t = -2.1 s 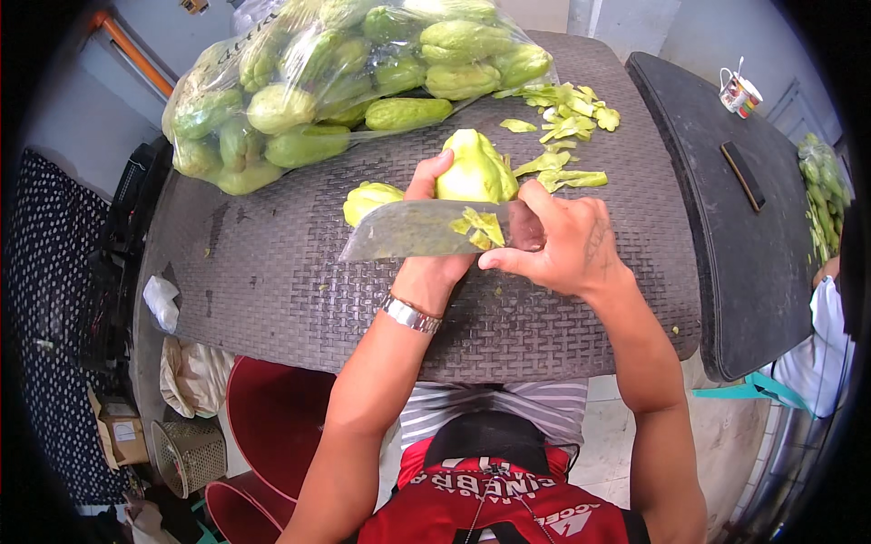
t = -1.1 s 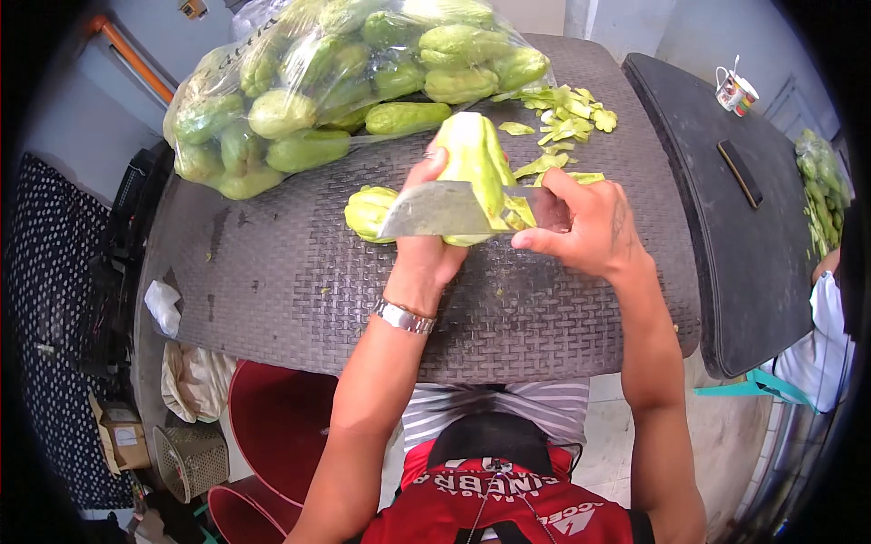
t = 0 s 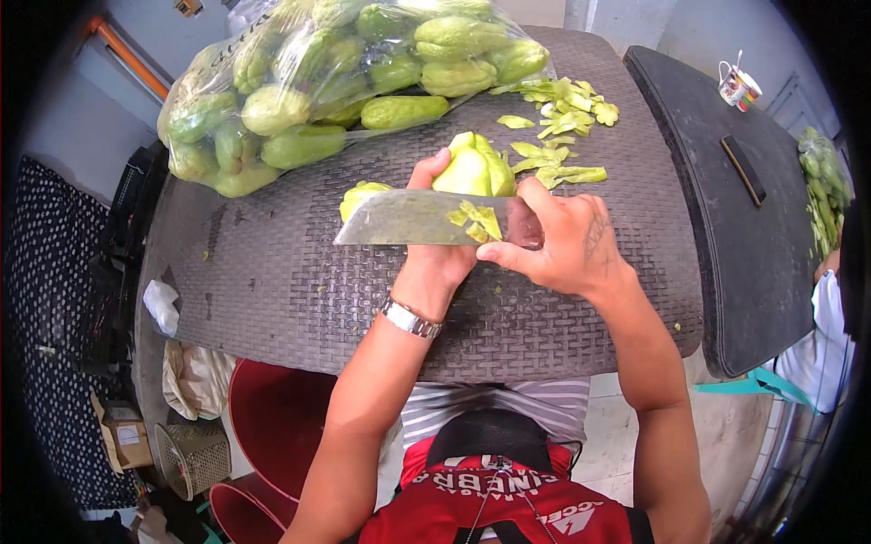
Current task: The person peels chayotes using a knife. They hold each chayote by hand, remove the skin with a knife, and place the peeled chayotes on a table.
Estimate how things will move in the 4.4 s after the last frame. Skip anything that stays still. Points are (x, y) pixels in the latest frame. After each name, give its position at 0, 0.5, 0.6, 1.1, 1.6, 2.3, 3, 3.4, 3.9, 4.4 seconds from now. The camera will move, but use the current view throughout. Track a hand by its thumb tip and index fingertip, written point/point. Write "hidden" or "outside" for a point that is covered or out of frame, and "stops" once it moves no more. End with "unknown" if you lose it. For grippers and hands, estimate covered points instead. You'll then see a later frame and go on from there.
pale green chayote: (475, 173) (470, 168) (473, 167) (458, 187) (471, 184) (477, 181) (477, 185) (479, 191) (476, 184) (481, 181)
knife with red handle: (465, 219) (474, 205) (474, 209) (507, 180) (497, 170) (496, 191) (505, 183) (511, 173) (580, 148) (541, 135)
left hand: (442, 152)/(485, 150) (434, 153)/(473, 149) (438, 155)/(471, 145) (425, 156)/(460, 119) (431, 148)/(481, 143) (440, 152)/(481, 144) (431, 149)/(479, 141) (434, 161)/(478, 148) (436, 140)/(483, 142) (461, 157)/(495, 153)
right hand: (481, 254)/(536, 220) (493, 241)/(544, 209) (497, 242)/(540, 204) (525, 211)/(568, 197) (519, 195)/(551, 206) (518, 222)/(558, 203) (527, 213)/(566, 196) (528, 206)/(563, 195) (582, 148)/(593, 193) (556, 143)/(542, 201)

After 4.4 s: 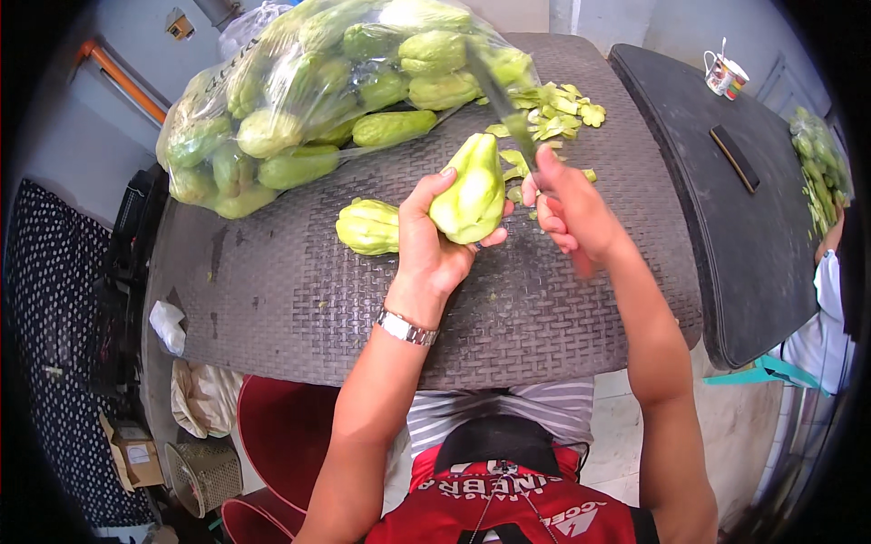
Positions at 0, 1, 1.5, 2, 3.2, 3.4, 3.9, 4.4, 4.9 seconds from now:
pale green chayote: (470, 192) (468, 190) (462, 173) (464, 192) (470, 172) (468, 194) (460, 186) (459, 185) (467, 186)
knife with red handle: (525, 143) (483, 195) (474, 203) (509, 152) (485, 204) (503, 178) (556, 132) (566, 155) (566, 168)
left hand: (448, 170)/(482, 163) (424, 174)/(466, 165) (417, 174)/(453, 163) (435, 168)/(471, 161) (394, 168)/(462, 155) (415, 169)/(473, 163) (426, 167)/(479, 150) (425, 160)/(462, 154) (432, 159)/(470, 151)
right hand: (540, 150)/(531, 207) (496, 224)/(528, 207) (485, 233)/(530, 206) (520, 185)/(551, 192) (502, 234)/(532, 216) (512, 210)/(543, 199) (564, 142)/(574, 191) (583, 135)/(538, 169) (567, 156)/(552, 172)

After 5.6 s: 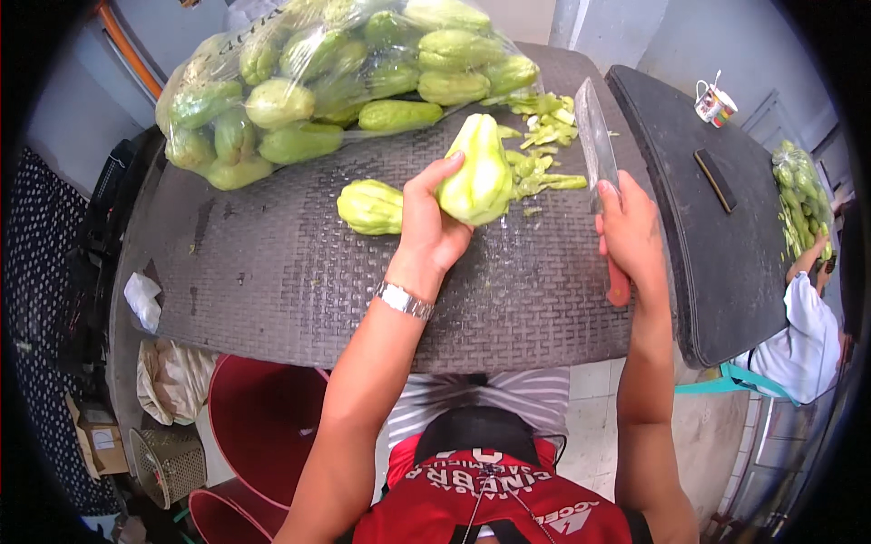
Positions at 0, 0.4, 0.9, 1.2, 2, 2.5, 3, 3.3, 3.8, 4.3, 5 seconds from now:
pale green chayote: (476, 173) (476, 168) (473, 172) (476, 177) (484, 165) (487, 167) (494, 167) (494, 168) (492, 193) (478, 186) (469, 188)
knife with red handle: (602, 166) (607, 165) (545, 123) (500, 169) (481, 201) (496, 196) (484, 213) (483, 217) (522, 166) (615, 124) (526, 140)
left hand: (453, 156)/(479, 149) (450, 141)/(484, 138) (441, 143)/(474, 140) (443, 152)/(476, 150) (456, 156)/(474, 141) (466, 160)/(479, 139) (473, 164)/(489, 140) (460, 154)/(490, 138) (465, 170)/(503, 160) (449, 151)/(480, 151) (404, 141)/(474, 151)
right hand: (603, 189)/(604, 206) (602, 187)/(597, 201) (555, 147)/(575, 148) (503, 214)/(537, 191) (494, 232)/(539, 207) (511, 227)/(555, 201) (500, 242)/(546, 211) (499, 252)/(544, 215) (539, 194)/(577, 187) (602, 141)/(588, 156) (509, 190)/(522, 204)

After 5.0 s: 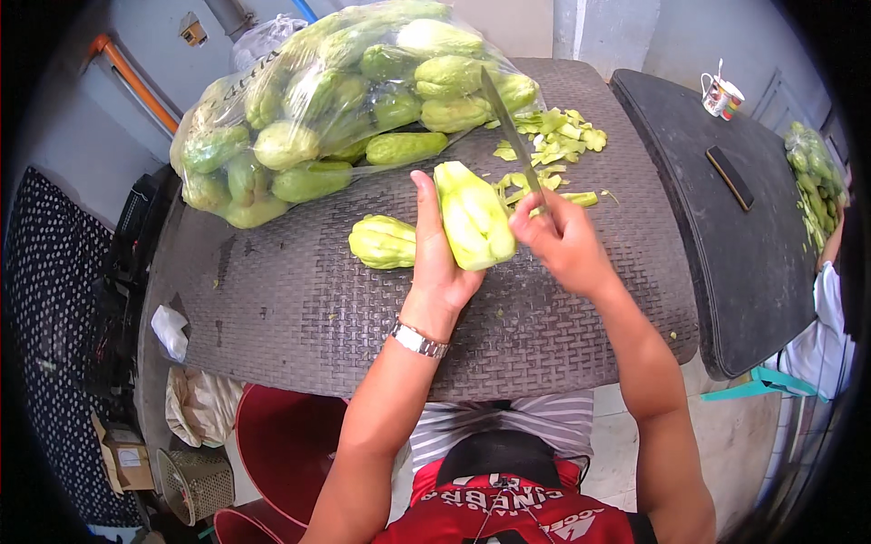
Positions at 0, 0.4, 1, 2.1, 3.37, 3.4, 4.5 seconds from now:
pale green chayote: (474, 218) (489, 221) (501, 224) (507, 229) (515, 238) (513, 236) (541, 246)
knife with red handle: (525, 163) (526, 166) (496, 227) (506, 230) (540, 183) (540, 183) (593, 213)
left hand: (405, 177)/(476, 179) (469, 185)/(501, 186) (502, 256)/(504, 182) (515, 267)/(500, 164) (519, 228)/(541, 207) (515, 224)/(537, 205) (540, 222)/(563, 221)
right hand: (512, 217)/(528, 229) (501, 234)/(531, 231) (519, 261)/(549, 235) (525, 263)/(558, 235) (561, 207)/(568, 175) (562, 208)/(567, 174) (626, 242)/(625, 192)

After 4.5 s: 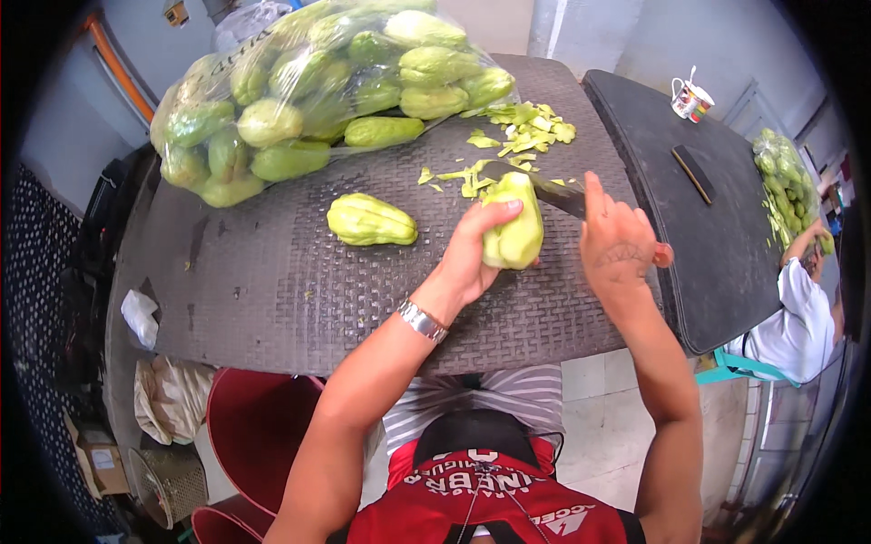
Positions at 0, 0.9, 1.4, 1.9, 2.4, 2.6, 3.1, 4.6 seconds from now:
pale green chayote: (512, 224) (492, 221) (543, 255) (489, 208) (476, 199) (471, 197) (476, 211) (462, 231)
knife with red handle: (561, 197) (586, 217) (579, 215) (582, 206) (531, 144) (518, 105) (545, 121) (495, 251)
left hand: (512, 201)/(532, 203) (490, 186)/(502, 194) (553, 242)/(564, 236) (486, 186)/(506, 184) (446, 166)/(497, 164) (444, 165)/(496, 162) (454, 180)/(506, 174) (430, 182)/(460, 186)
right hand: (592, 225)/(591, 178) (616, 243)/(625, 199) (602, 245)/(607, 204) (586, 238)/(595, 232) (528, 180)/(537, 187) (512, 138)/(519, 149) (524, 152)/(531, 169) (527, 311)/(494, 253)

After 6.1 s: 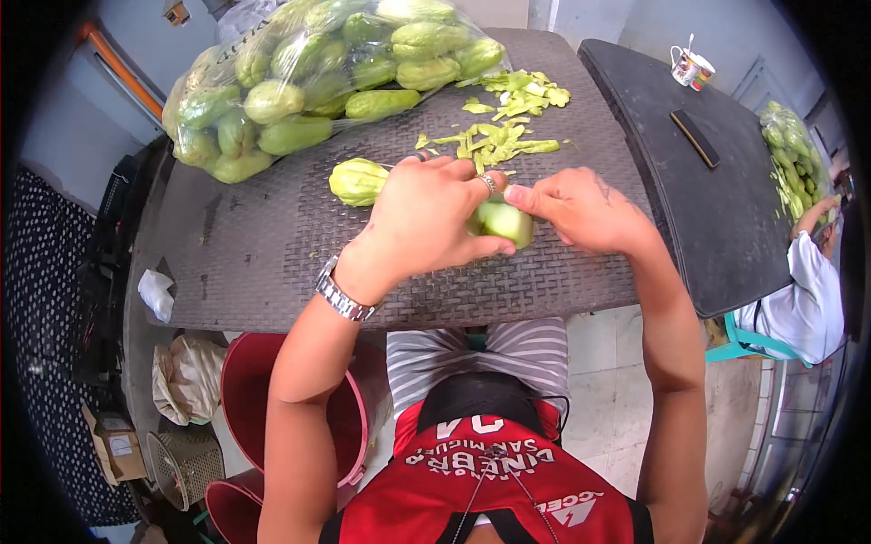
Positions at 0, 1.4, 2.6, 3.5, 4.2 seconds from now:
pale green chayote: (495, 223) (513, 219) (552, 239) (486, 216) (471, 214)
knife with red handle: (498, 199) (518, 213) (558, 233) (492, 218) (473, 217)
left hand: (501, 246)/(494, 184) (538, 251)/(506, 177) (569, 276)/(538, 209) (497, 247)/(486, 175) (488, 225)/(463, 184)
right hand: (509, 206)/(551, 238) (539, 220)/(564, 222) (569, 235)/(594, 235) (519, 243)/(527, 240) (493, 275)/(504, 265)

